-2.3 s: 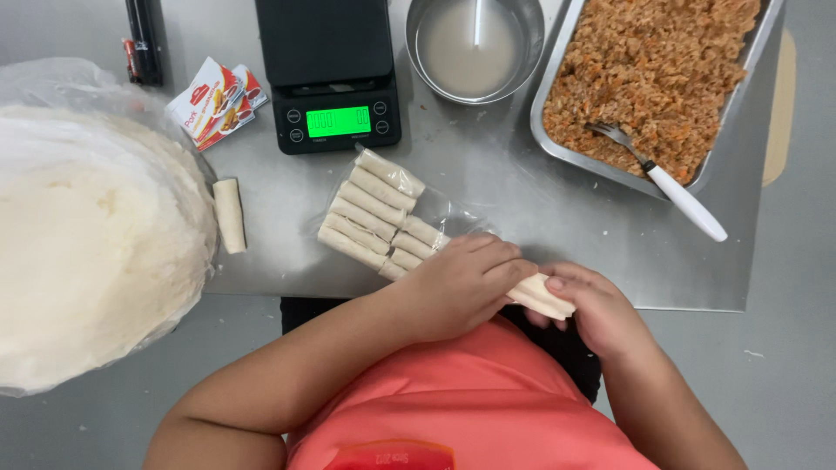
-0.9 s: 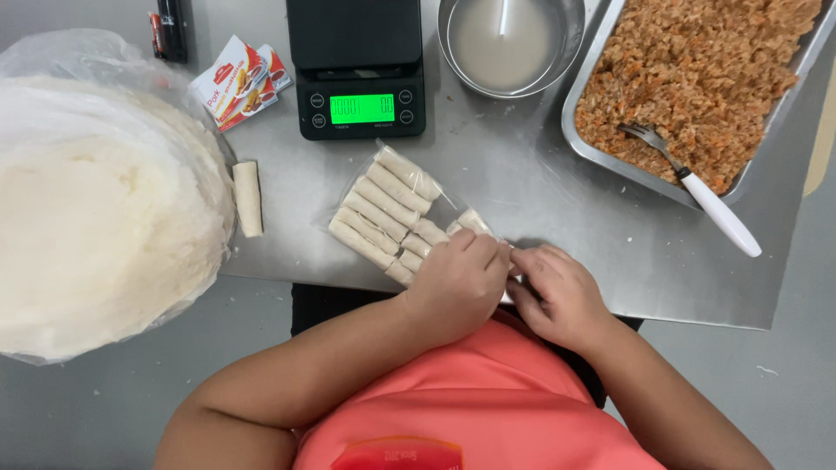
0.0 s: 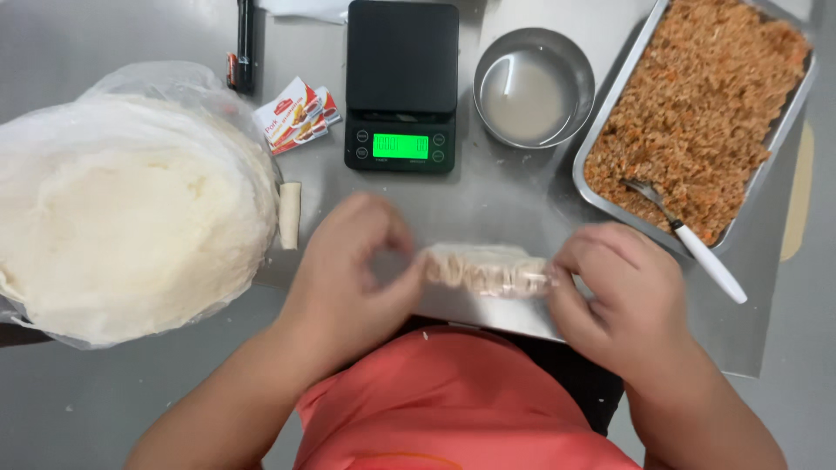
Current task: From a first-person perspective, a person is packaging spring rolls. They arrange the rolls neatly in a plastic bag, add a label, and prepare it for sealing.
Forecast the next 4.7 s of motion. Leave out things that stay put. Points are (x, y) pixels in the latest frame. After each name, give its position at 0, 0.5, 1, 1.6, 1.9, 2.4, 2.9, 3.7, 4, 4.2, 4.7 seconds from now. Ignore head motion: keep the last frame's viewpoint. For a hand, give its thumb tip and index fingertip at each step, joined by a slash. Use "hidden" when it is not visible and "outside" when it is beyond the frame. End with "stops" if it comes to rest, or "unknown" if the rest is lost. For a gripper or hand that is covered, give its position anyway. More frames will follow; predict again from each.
clear plastic bag of spring rolls: (486, 269) (480, 248) (496, 241) (422, 243) (421, 244) (422, 242) (415, 229) (423, 241) (418, 243) (425, 242) (429, 248)
red and white pork label: (286, 111) (286, 111) (286, 111) (290, 103) (287, 104) (284, 99) (496, 253) (646, 223) (509, 249) (494, 253) (463, 255)
left hand: (425, 261)/(402, 265) (479, 298)/(487, 250) (390, 205)/(393, 202) (308, 119)/(282, 93) (292, 117)/(274, 98) (284, 92)/(281, 102) (494, 264)/(478, 259) (534, 305)/(499, 265) (492, 291)/(492, 288) (483, 299)/(483, 284) (456, 278)/(457, 231)
right hand: (562, 269)/(561, 279) (527, 268)/(521, 255) (566, 257)/(554, 272) (489, 271)/(484, 281) (494, 274)/(484, 278) (488, 282)/(486, 272) (544, 265)/(532, 259) (654, 237)/(670, 234) (508, 275)/(507, 275) (494, 267)/(496, 272) (497, 248)/(489, 267)

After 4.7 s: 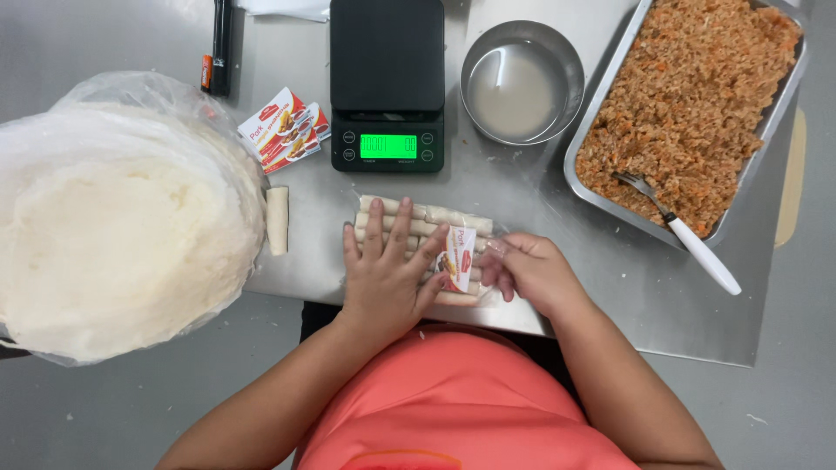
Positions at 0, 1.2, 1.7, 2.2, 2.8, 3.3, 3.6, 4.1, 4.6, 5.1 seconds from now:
clear plastic bag of spring rolls: (422, 252) hidden hidden hidden outside outside outside hidden hidden hidden
red and white pork label: (456, 258) hidden hidden hidden hidden outside hidden hidden hidden hidden
spring roll with a ragged tip: (277, 221) (277, 221) (277, 221) (277, 221) (306, 214) (362, 44) (378, 52) stops
thin wrapper made into a spring roll: hidden (126, 248) (111, 238) (519, 271) (499, 255) (505, 240) (524, 240) (502, 226) (501, 224) (505, 233)
left hand: (450, 282)/(449, 234) (237, 267)/(163, 230) (182, 264)/(170, 246) (426, 285)/(428, 290) (315, 245)/(294, 207) (374, 83)/(359, 58) (457, 204)/(438, 188) (428, 264)/(434, 263) (426, 261)/(432, 260) (462, 293)/(464, 286)

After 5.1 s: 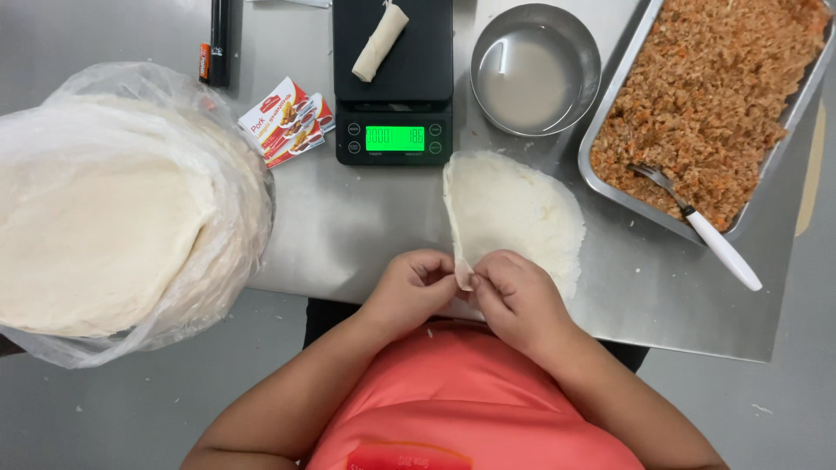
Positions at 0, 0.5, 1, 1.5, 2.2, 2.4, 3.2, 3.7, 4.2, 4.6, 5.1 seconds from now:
thin wrapper made into a spring roll: (512, 228) (509, 236) (514, 246) (506, 252) (498, 273) (538, 254) (523, 226) (559, 276) (498, 219) stops
thin round pastry wrapper: hidden hidden hidden (464, 310) (451, 261) (446, 248) (145, 227) stops
white-handled fork: (696, 221) (696, 221) (696, 221) (696, 221) (696, 221) (696, 221) (696, 221) (696, 215) (824, 150) (828, 78) (695, 193)
left hand: (469, 289)/(471, 282) (462, 278)/(458, 298) (459, 288)/(447, 285) (451, 286)/(438, 289) (439, 240)/(444, 224) (418, 220)/(417, 214) (484, 321)/(489, 305) (481, 246)/(473, 251) (545, 223)/(557, 207) (581, 193)/(584, 200) (584, 192)/(581, 196)
right hand: (472, 285)/(474, 292) (470, 291)/(477, 278) (475, 287)/(476, 284) (487, 258)/(506, 276) (550, 239)/(547, 242) (578, 254)/(595, 232) (500, 333)/(536, 253) (684, 260)/(684, 253) outside (835, 96)/(828, 104) (715, 211)/(712, 215)

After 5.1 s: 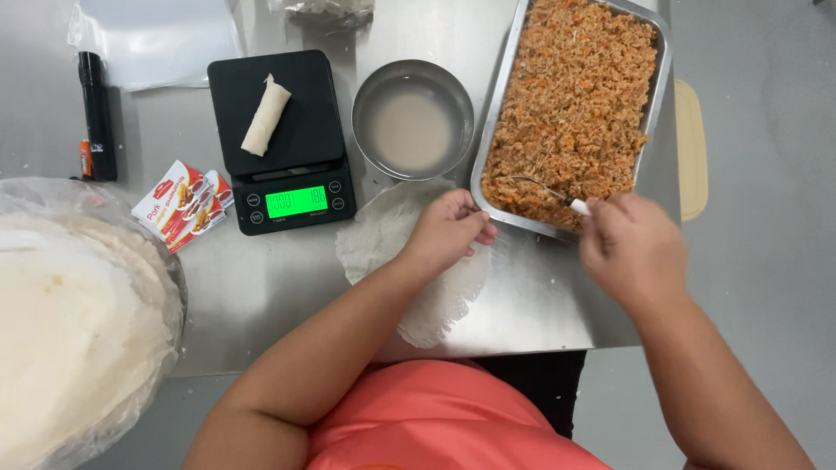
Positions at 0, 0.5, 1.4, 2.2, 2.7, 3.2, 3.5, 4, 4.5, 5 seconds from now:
thin wrapper made into a spring roll: (413, 261) (413, 261) (413, 261) (413, 261) (413, 261) (413, 261) (413, 261) (412, 263) (412, 261) (409, 233)
white-handled fork: (580, 208) (621, 201) (627, 231) (557, 286) (510, 299) (509, 303) (525, 285) (561, 286) (604, 227) (583, 235)
small portion of orange filling: hidden hidden hidden (489, 253) (421, 281) (421, 281) (421, 281) (421, 281) (421, 281) (417, 274)
left hand: (488, 221)/(485, 226) (491, 221)/(484, 227) (494, 226)/(484, 231) (428, 390)/(438, 355) (426, 373)/(429, 349) (422, 364)/(425, 349) (407, 353)/(416, 335) (405, 346)/(402, 349) (404, 346)/(403, 352) (428, 321)/(441, 286)
right hand: (601, 221)/(600, 224) (626, 222)/(625, 238) (639, 251)/(635, 245) (561, 302)/(564, 299) (521, 313)/(525, 306) (525, 322)/(529, 316) (532, 306)/(534, 300) (574, 303)/(577, 291) (626, 255)/(619, 241) (452, 263)/(460, 265)

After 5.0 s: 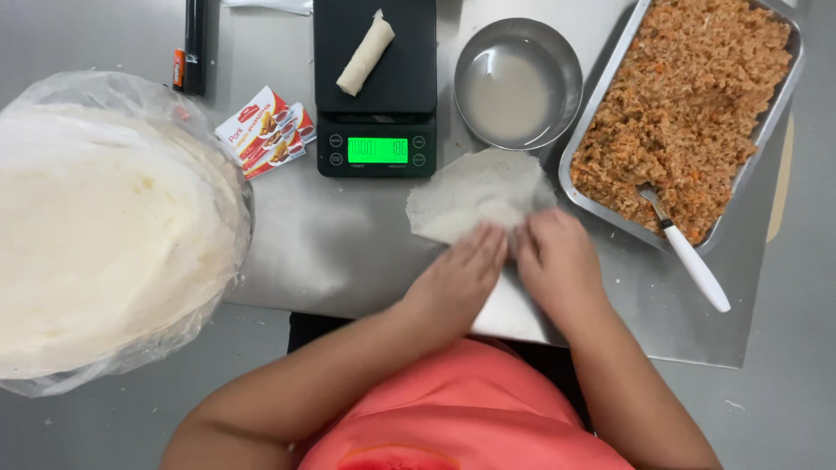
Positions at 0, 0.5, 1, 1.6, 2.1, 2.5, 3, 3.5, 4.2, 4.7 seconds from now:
thin wrapper made into a spring roll: (479, 202) (483, 209) (477, 225) (485, 241) (473, 239) (470, 238) (467, 237) (470, 247) (475, 230) (476, 224)
left hand: (488, 294)/(508, 261) (445, 246)/(434, 240) (440, 268)/(444, 259) (455, 279)/(449, 283) (460, 303)/(468, 290) (463, 311)/(473, 289) (462, 302)/(470, 287) (460, 305)/(467, 287) (461, 279)/(467, 267) (463, 221)/(461, 220)
right hand: (520, 241)/(525, 245) (522, 246)/(524, 243) (504, 278)/(502, 263) (464, 302)/(453, 278) (476, 313)/(467, 288) (469, 295)/(500, 202) (470, 320)/(474, 220) (471, 330)/(451, 229) (477, 285)/(480, 269) (491, 229)/(500, 232)

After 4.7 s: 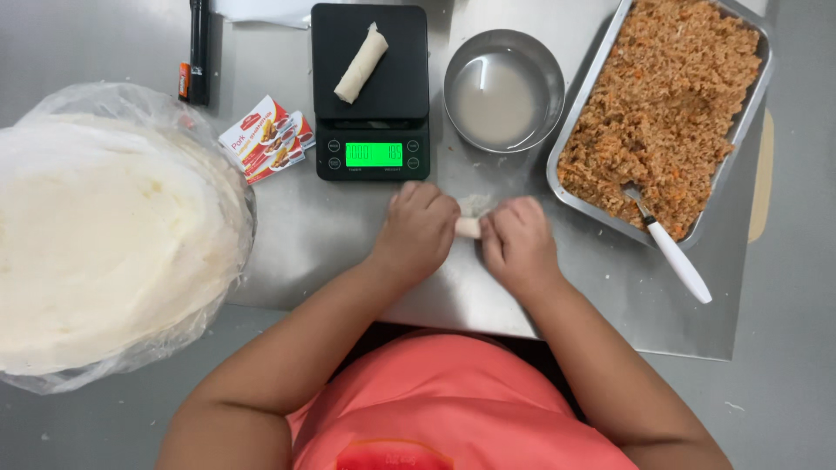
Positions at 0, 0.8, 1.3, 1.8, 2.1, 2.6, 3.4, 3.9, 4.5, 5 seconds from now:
thin wrapper made into a spring roll: (469, 225) (484, 230) (453, 258) (348, 20) (345, 36) stops
thin round pastry wrapper: (115, 242) (115, 242) (115, 242) (115, 242) (115, 242) (305, 270) (498, 243) (503, 254) (491, 255) (487, 250)
white-handled fork: (656, 231) (656, 231) (656, 231) (656, 231) (656, 231) (656, 231) (656, 231) (656, 231) (656, 231) (673, 233)
left hand: (457, 223)/(455, 222) (470, 235)/(470, 228) (441, 266)/(436, 254) (378, 76)/(343, 29) (339, 217)/(280, 145) (321, 355)/(361, 321) (455, 313)/(468, 263) (480, 322)/(489, 316) (425, 265)/(422, 246) (513, 290)/(533, 244)
right hand: (484, 229)/(492, 233) (498, 235)/(504, 220) (477, 302)/(476, 266) (490, 283)/(489, 256) (489, 285)/(488, 260) (495, 326)/(508, 255) (517, 352)/(522, 300) (532, 355)/(538, 325) (516, 306)/(499, 266) (683, 265)/(684, 239)

